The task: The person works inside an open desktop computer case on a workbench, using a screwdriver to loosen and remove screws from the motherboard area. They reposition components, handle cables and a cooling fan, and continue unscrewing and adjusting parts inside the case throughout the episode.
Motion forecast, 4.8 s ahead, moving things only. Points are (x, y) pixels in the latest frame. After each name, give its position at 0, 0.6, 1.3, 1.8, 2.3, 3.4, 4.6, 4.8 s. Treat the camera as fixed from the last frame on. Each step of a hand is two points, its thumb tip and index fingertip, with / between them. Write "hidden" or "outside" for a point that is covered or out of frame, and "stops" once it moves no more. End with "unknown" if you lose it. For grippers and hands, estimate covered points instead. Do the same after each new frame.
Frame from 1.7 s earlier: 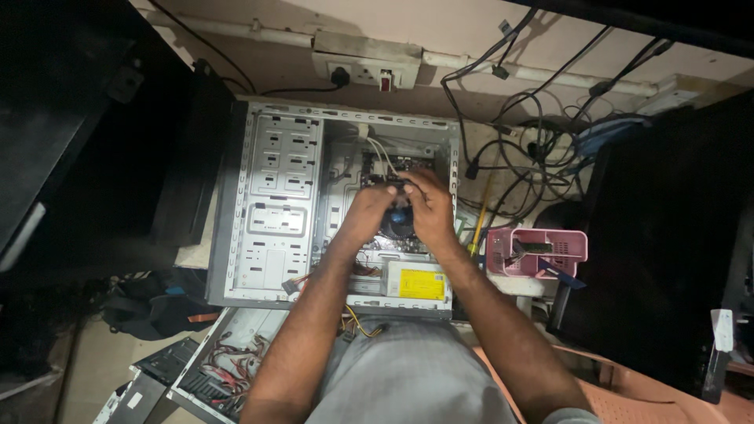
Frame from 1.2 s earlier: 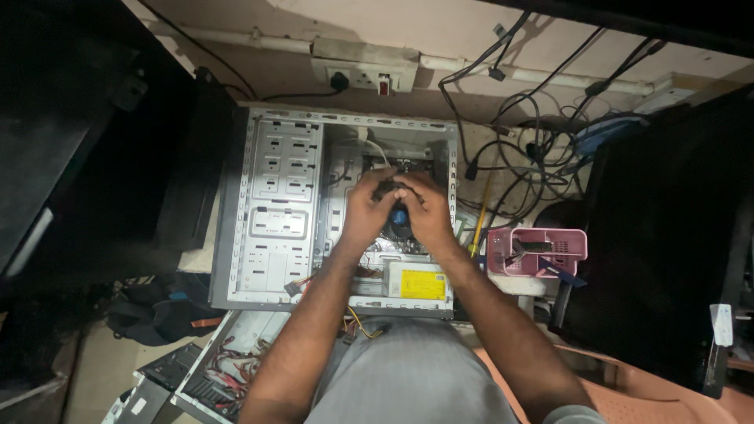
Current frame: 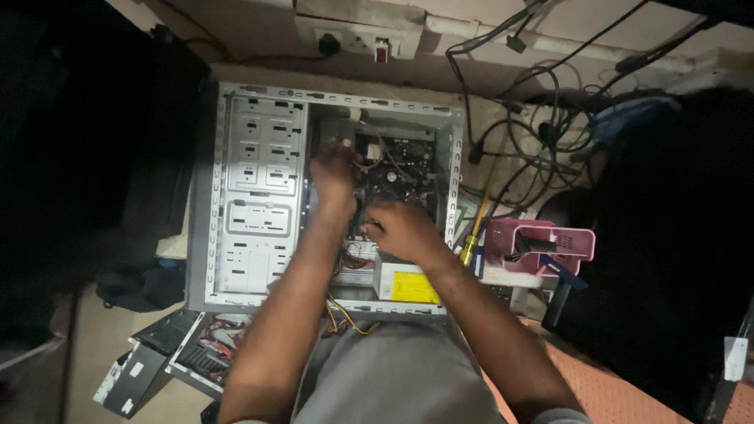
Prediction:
left hand: (347, 140)/(351, 144) (397, 151)/(404, 147) (385, 148)/(384, 149) (387, 140)/(384, 142) (381, 148)/(381, 146) (384, 151)/(383, 151) (386, 141)/(385, 140) (389, 141)/(386, 139)
right hand: (365, 231)/(371, 221) (363, 246)/(367, 241) (356, 245)/(362, 238) (356, 242)/(361, 237) (356, 240)/(362, 235) (357, 243)/(360, 237) (359, 236)/(368, 235) (360, 236)/(367, 233)

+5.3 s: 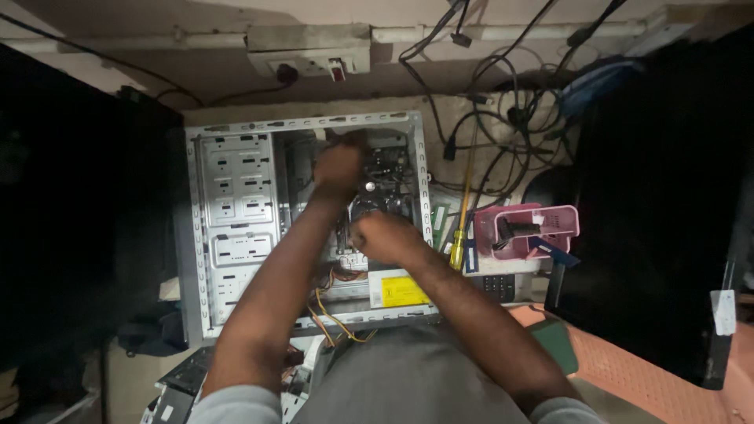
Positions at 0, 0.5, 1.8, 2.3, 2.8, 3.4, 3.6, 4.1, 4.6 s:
white front-panel cable: (332, 141) (339, 148) (351, 152) (344, 149) (336, 146) (339, 144) (336, 145) (346, 151) (347, 154)
left hand: (357, 161)/(360, 145) (359, 164)/(356, 163) (370, 188)/(371, 178) (372, 175)/(375, 168) (344, 192)/(351, 182) (347, 171)/(353, 145) (345, 169)/(342, 139) (357, 185)/(364, 179) (360, 186)/(367, 177)
right hand: (357, 245)/(362, 244) (353, 244)/(362, 243) (359, 241)/(362, 240) (369, 245)/(363, 239) (358, 229)/(357, 222) (360, 226)/(361, 225) (361, 227)/(362, 226) (366, 229)/(367, 227) (361, 230)/(367, 229)

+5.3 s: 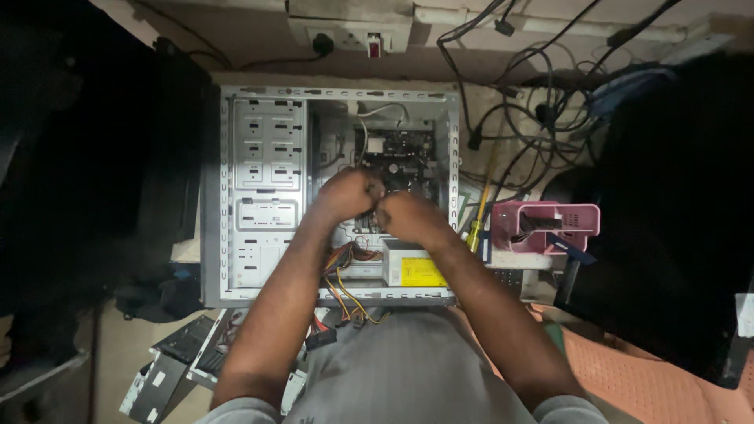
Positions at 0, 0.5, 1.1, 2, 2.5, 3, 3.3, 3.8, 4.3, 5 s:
white front-panel cable: (365, 140) (367, 147) (360, 152) (369, 155) (370, 155) (364, 153) (364, 152) (367, 145) stops
left hand: (376, 194)/(379, 192) (381, 223)/(375, 213) (360, 222)/(366, 215) (361, 218)/(362, 217) (361, 227)/(361, 221) (351, 214)/(352, 211) (359, 204)/(362, 200) (420, 161)/(417, 154) (412, 152)/(415, 147) (419, 154)/(423, 148)
right hand: (382, 219)/(385, 220) (382, 235)/(386, 234) (380, 255)/(388, 256) (383, 252)/(389, 251) (386, 252)/(391, 249) (380, 256)/(391, 255) (380, 256)/(390, 255) (377, 254)/(382, 253) (376, 255)/(378, 251) (377, 254)/(375, 247)

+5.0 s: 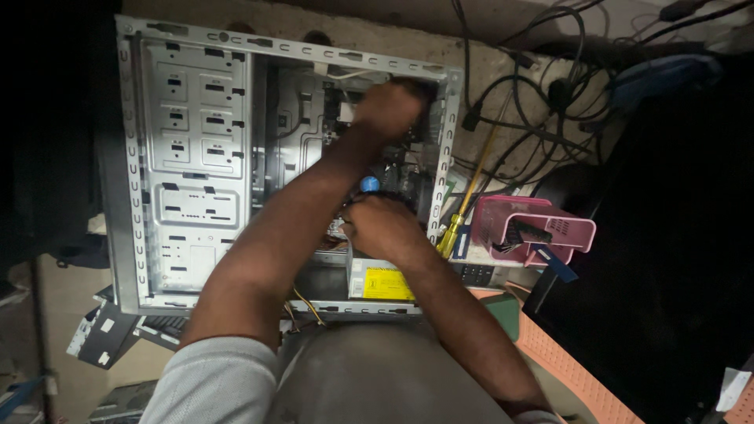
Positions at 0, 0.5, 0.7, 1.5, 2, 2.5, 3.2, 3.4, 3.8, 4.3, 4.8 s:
left hand: (406, 110)/(411, 103) (417, 113)/(422, 106) (412, 113)/(416, 111) (411, 106)/(412, 106) (406, 106)/(407, 106) (409, 108)/(409, 106) (406, 113)/(405, 109) (410, 113)/(408, 109) (410, 109)/(410, 110) (411, 101)/(407, 99) (399, 117)/(392, 107)

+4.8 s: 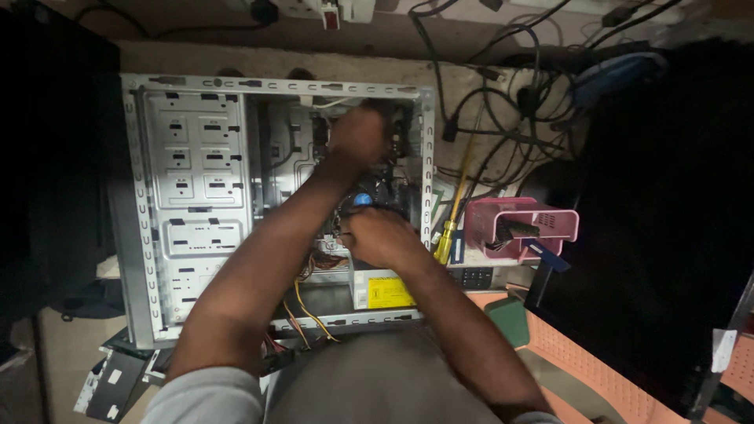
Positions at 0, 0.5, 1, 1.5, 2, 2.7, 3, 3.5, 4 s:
white front-panel cable: hidden hidden (339, 133) (299, 108) (332, 118) (344, 114) (333, 123) stops
left hand: (382, 139)/(374, 131) (361, 139)/(364, 132) (333, 117)/(337, 108) (266, 94)/(271, 93) (327, 114)/(332, 103) (354, 126)/(357, 112) (390, 139)/(394, 135) (387, 124)/(389, 123) (383, 130)/(385, 128)

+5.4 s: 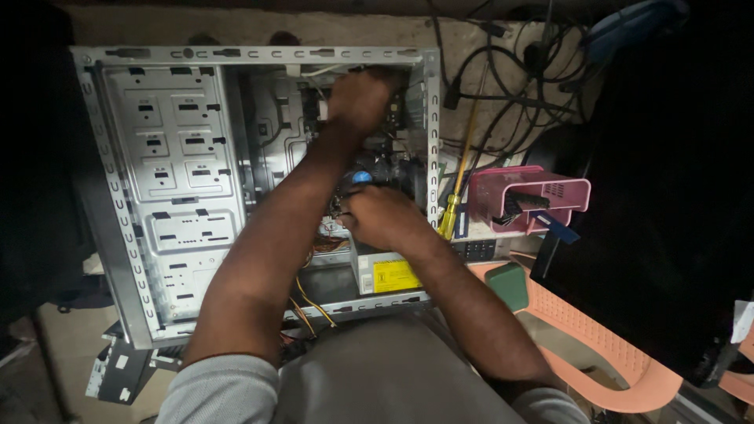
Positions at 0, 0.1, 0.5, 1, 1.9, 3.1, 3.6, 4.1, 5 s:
left hand: (381, 95)/(395, 85) (379, 97)/(391, 86) (377, 100)/(378, 95) (376, 96)/(390, 84) (382, 95)/(386, 88) (381, 100)/(394, 86) (370, 109)/(388, 89) (381, 95)/(389, 85) (380, 94)/(391, 82)

